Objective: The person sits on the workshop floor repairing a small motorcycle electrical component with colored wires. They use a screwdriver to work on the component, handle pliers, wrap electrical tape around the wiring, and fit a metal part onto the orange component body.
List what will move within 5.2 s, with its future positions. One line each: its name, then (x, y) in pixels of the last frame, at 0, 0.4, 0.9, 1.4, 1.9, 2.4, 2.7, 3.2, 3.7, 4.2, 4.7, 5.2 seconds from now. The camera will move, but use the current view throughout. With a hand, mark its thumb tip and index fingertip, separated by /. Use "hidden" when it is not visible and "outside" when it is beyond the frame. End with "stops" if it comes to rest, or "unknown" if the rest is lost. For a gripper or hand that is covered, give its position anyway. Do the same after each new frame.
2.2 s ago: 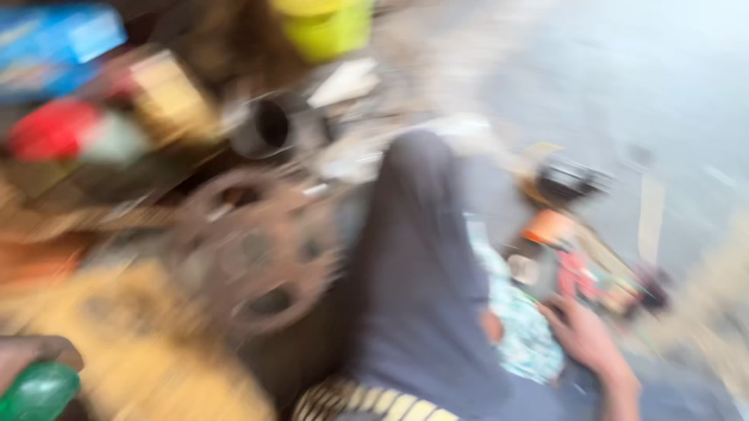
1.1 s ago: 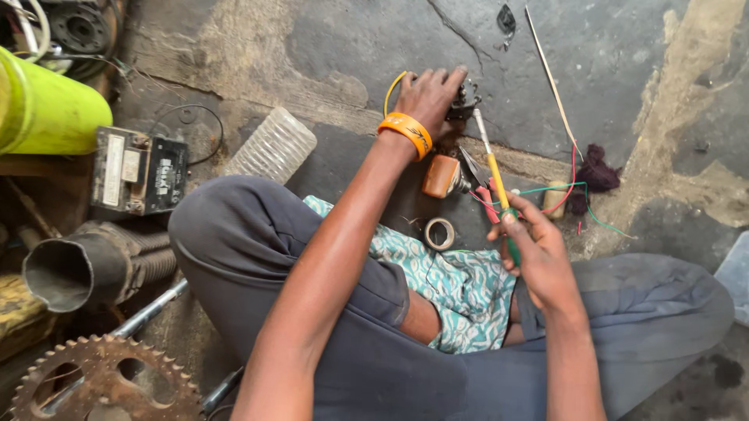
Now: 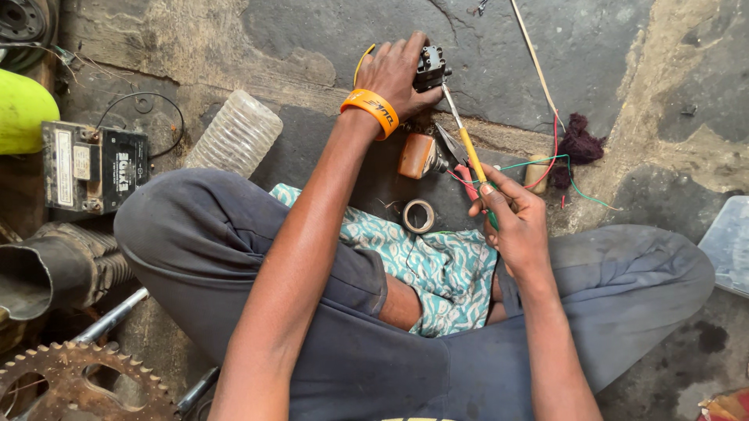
green and yellow screwdriver: (474, 159) (473, 162) (471, 160) (478, 147) (478, 150) (486, 141) (481, 135) (501, 138) (470, 149) (491, 159) (484, 162) (481, 164)
black electrical contactor block: (428, 68) (429, 69) (431, 74) (429, 73) (434, 66) (434, 68) (435, 66) (427, 65) (425, 70) (422, 84) stops
left hand: (439, 92)/(421, 44) (440, 92)/(424, 40) (438, 103)/(427, 48) (437, 100)/(420, 53) (450, 97)/(426, 48) (447, 96)/(422, 52) (447, 95)/(423, 49) (443, 94)/(418, 47) (434, 99)/(412, 53) (435, 109)/(411, 62) (430, 114)/(410, 67) (437, 115)/(412, 70)
right hand: (486, 189)/(479, 164) (489, 193)/(473, 169) (476, 194)/(473, 168) (485, 190)/(492, 155) (495, 185)/(484, 160) (500, 182)/(504, 145) (501, 182)/(492, 141) (538, 150)/(524, 139) (486, 190)/(490, 161) (527, 187)/(516, 164) (503, 196)/(502, 166) (517, 189)/(494, 178)

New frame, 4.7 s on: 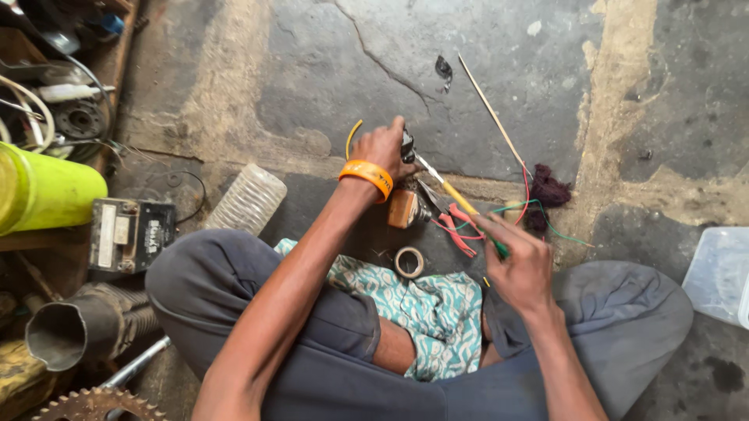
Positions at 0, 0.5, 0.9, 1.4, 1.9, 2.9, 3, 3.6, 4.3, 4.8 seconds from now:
right hand: (486, 237)/(480, 210) (499, 230)/(479, 221) (477, 240)/(479, 212) (489, 226)/(483, 204) (475, 235)/(469, 218) (481, 239)/(466, 212) (474, 245)/(466, 214) (488, 236)/(473, 215) (473, 242)/(467, 207) (489, 249)/(468, 227)

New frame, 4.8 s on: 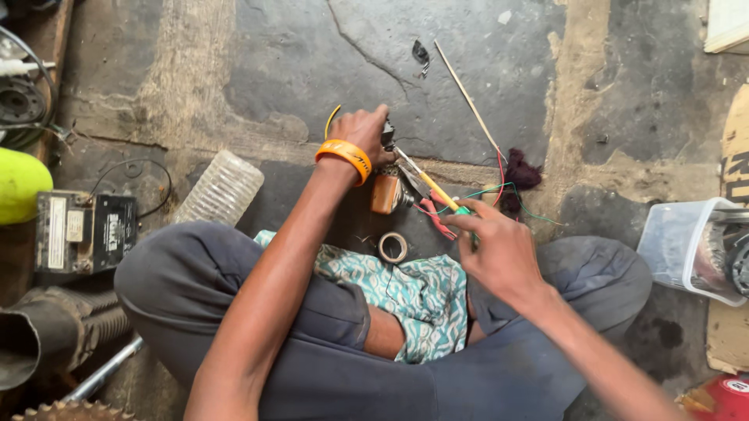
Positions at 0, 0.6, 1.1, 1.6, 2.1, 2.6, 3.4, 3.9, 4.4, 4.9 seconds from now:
green and yellow screwdriver: (442, 195) (439, 215) (437, 212) (447, 189) (442, 206) (443, 192) (442, 197) (450, 202) (436, 211) (451, 204)
right hand: (463, 232)/(442, 211) (466, 242)/(441, 221) (459, 235)/(433, 226) (474, 231)/(461, 190) (473, 226)/(448, 206) (476, 235)/(457, 202) (461, 234)/(457, 196) (469, 226)/(462, 203) (448, 240)/(448, 208) (465, 235)/(462, 203)

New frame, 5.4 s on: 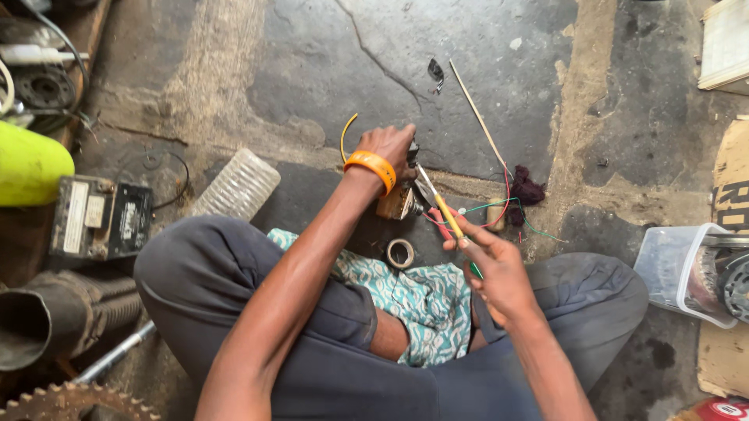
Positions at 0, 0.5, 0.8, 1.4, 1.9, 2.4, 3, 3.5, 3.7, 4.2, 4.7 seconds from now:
green and yellow screwdriver: (452, 222) (461, 216) (456, 227) (467, 209) (462, 234) (461, 219) (432, 257) (417, 248) (413, 251) (415, 260) (423, 265)
black electrical contactor block: (412, 153) (411, 153) (411, 152) (411, 156) (428, 155) (416, 151) (404, 166) (393, 168) (393, 170) (400, 176) (402, 180)
left hand: (413, 174)/(400, 141) (415, 172)/(400, 138) (416, 171)/(399, 140) (414, 172)/(403, 140) (430, 169)/(421, 134) (420, 169)/(406, 135) (413, 185)/(402, 148) (395, 176)/(390, 143) (402, 178)/(392, 145) (405, 187)/(398, 153) (408, 189)/(401, 155)
right hand: (465, 244)/(459, 216) (482, 246)/(473, 221) (485, 248)/(462, 230) (497, 245)/(486, 210) (484, 258)/(456, 243) (470, 259)/(478, 227) (440, 272)/(416, 257) (419, 242)/(407, 237) (411, 250)/(409, 244) (408, 249)/(396, 242) (418, 251)/(412, 248)

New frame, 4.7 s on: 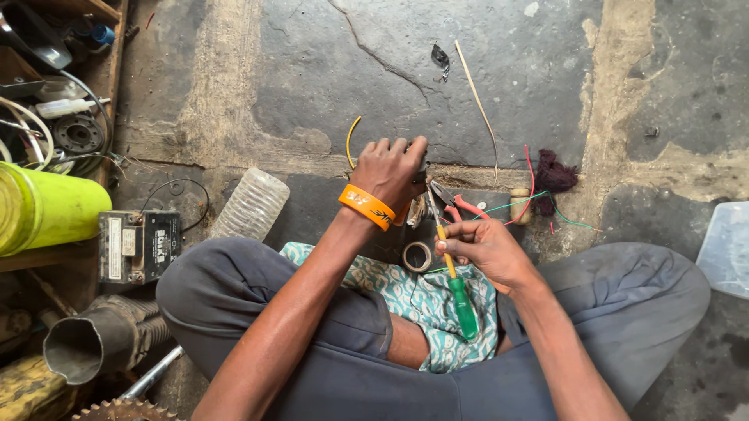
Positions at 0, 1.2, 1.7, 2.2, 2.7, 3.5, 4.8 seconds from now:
green and yellow screwdriver: (449, 261) (447, 270) (445, 275) (445, 276) (448, 274) hidden (476, 246)
black electrical contactor block: (419, 174) (428, 180) (433, 189) stops
left hand: (427, 183)/(415, 149) (435, 191)/(424, 157) (435, 200)/(426, 165) (431, 200)/(428, 168) (430, 198)/(428, 169) (425, 174)/(434, 148) (447, 166)/(447, 154)
right hand: (442, 247)/(436, 243) (435, 248)/(423, 249) (423, 250)/(429, 243) (442, 212)/(438, 218) (444, 207)/(437, 212) (430, 189)/(432, 192) (475, 182)/(459, 187)

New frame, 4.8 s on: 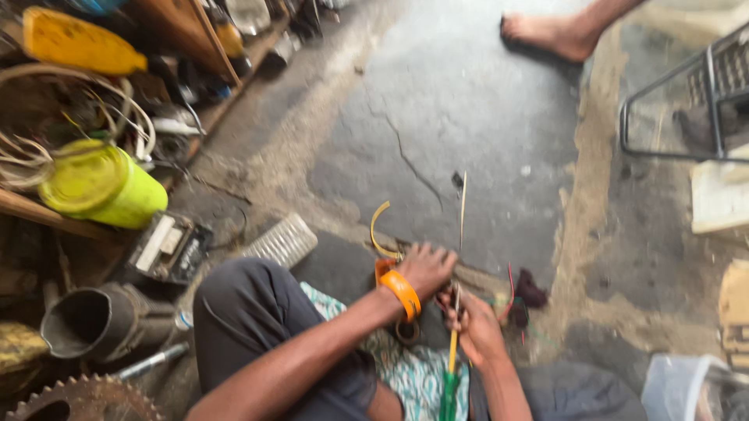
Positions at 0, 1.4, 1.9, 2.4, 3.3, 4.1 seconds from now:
green and yellow screwdriver: (453, 351) (440, 369) stops
black electrical contactor block: (442, 281) (239, 162) (238, 183) stops
orange indicator lens body: (384, 270) (384, 270) (384, 270) (394, 285) (403, 278) (417, 272)
metal reflector socket with wires: (434, 295) (434, 295) (434, 295) (434, 295) (428, 289) (444, 275)
left hand: (443, 273)/(445, 263) (264, 181)/(245, 154) (372, 205)/(359, 181) (400, 289)/(397, 261) (396, 278)/(394, 265) (426, 275)/(420, 268)
right hand: (462, 293)/(448, 293) (422, 332)/(422, 314) (465, 308)/(474, 284) (484, 287)/(486, 274) (426, 315)/(433, 287) (440, 298)/(442, 275)

